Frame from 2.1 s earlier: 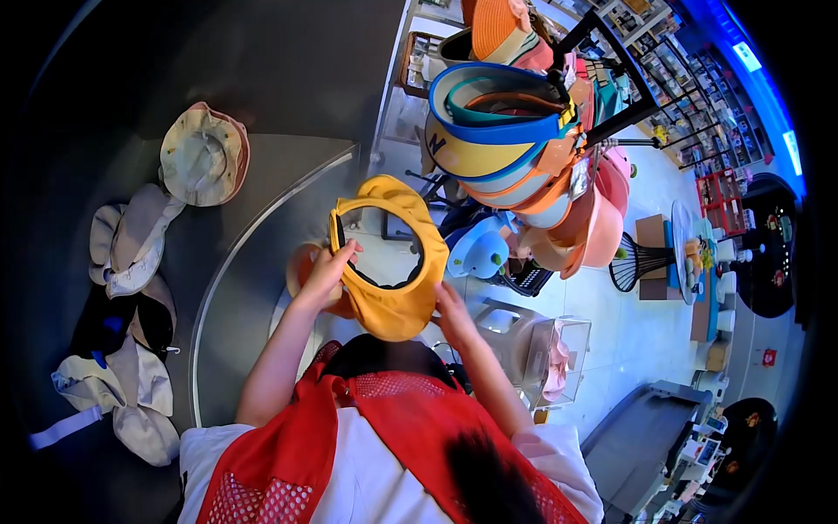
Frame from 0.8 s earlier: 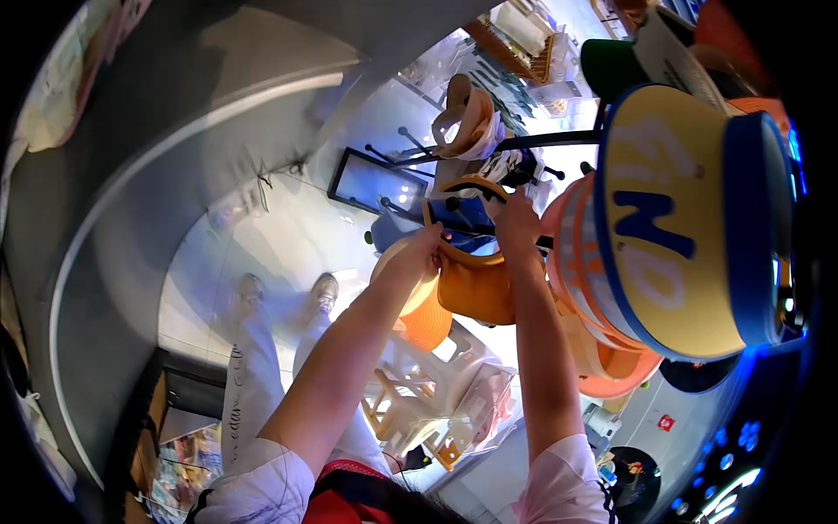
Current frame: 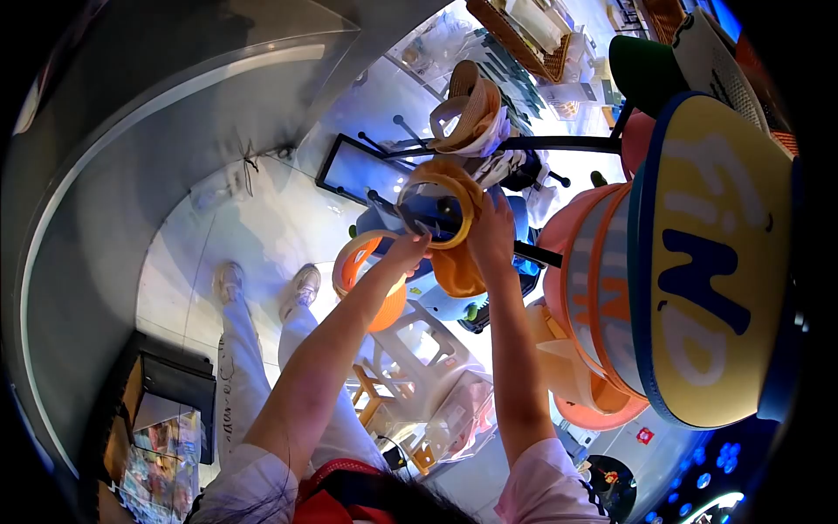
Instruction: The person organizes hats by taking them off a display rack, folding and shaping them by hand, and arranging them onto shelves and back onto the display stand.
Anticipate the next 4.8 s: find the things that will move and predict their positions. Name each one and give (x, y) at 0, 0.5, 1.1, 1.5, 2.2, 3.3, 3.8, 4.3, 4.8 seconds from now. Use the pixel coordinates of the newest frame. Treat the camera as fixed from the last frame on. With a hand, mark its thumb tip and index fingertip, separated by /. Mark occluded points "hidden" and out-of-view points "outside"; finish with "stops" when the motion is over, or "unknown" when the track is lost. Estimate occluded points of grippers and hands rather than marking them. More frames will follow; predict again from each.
yellow fabric visor: (449, 229) (446, 236) (432, 223) (435, 219) (439, 231) (437, 241) stops
orange straw visor with bow: (372, 280) (359, 268) (318, 284) (330, 247) (345, 246) (314, 292) (299, 299) (278, 357) outside
left hand: (430, 235)/(429, 243) (422, 253)/(424, 248) (356, 273)/(372, 262) (400, 229)/(395, 228) (393, 236)/(399, 239) (293, 319)/(294, 296) (286, 307)/(289, 281) (323, 224)/(345, 227) (441, 502)/(465, 392)
right hand: (482, 216)/(489, 190) (471, 227)/(472, 217) (472, 251)/(474, 254) (483, 212)/(479, 220) (475, 249)/(490, 236) (369, 325)/(349, 312) (333, 346)/(337, 332) (352, 394)/(361, 371) outside

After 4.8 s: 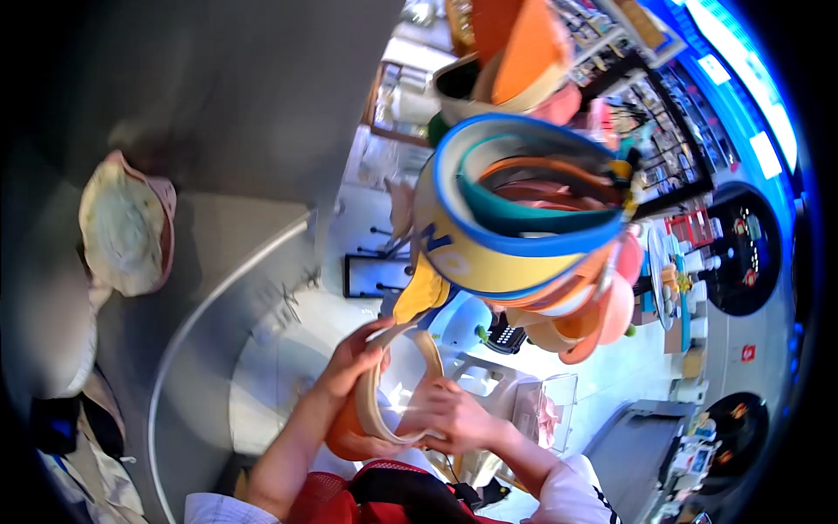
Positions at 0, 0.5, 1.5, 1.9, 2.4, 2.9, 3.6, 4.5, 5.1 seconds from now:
orange straw visor with bow: (377, 400) (583, 509) (695, 319) (676, 191) (639, 122) (646, 154) hidden (705, 237) (673, 231)
left hand: (380, 355)/(390, 324) (604, 502)/(589, 396) (747, 245)/(701, 208) (647, 123)/(622, 124) (644, 125)/(605, 111) unknown
right hand: (427, 438)/(415, 425) outside/(587, 516) (669, 290)/(663, 306) (661, 295)/(646, 293) (630, 237)/(640, 209) (616, 248)/(646, 239) (735, 337)/(733, 271) (707, 183)/(697, 180) (680, 220)/(666, 207)

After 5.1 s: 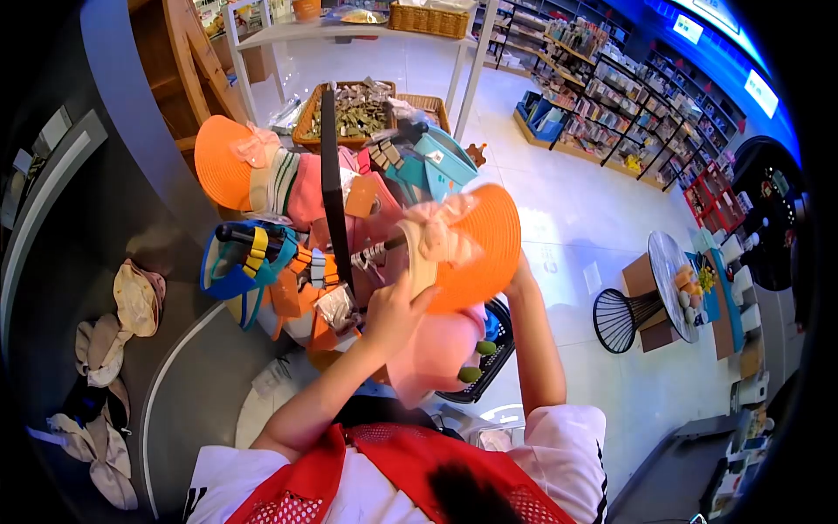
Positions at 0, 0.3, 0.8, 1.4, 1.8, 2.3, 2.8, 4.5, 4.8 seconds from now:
orange straw visor with bow: (461, 246) (481, 228) (458, 237) (437, 239) (438, 256) (450, 252) (449, 253) (429, 266) (438, 258)
left hand: (434, 286)/(414, 280) (446, 274)/(421, 268) (419, 294)/(409, 281) (380, 299)/(368, 294) (372, 308)/(364, 283) (378, 287)/(362, 261) (388, 287)/(368, 270) (377, 320)/(367, 309) (382, 315)/(375, 312)
right hand: (498, 224)/(477, 216) (542, 245)/(501, 220) (498, 248)/(481, 232) (472, 265)/(466, 248) (465, 290)/(463, 277) (480, 282)/(479, 267) (481, 273)/(477, 267) (416, 281)/(428, 254) (462, 240)/(452, 232)

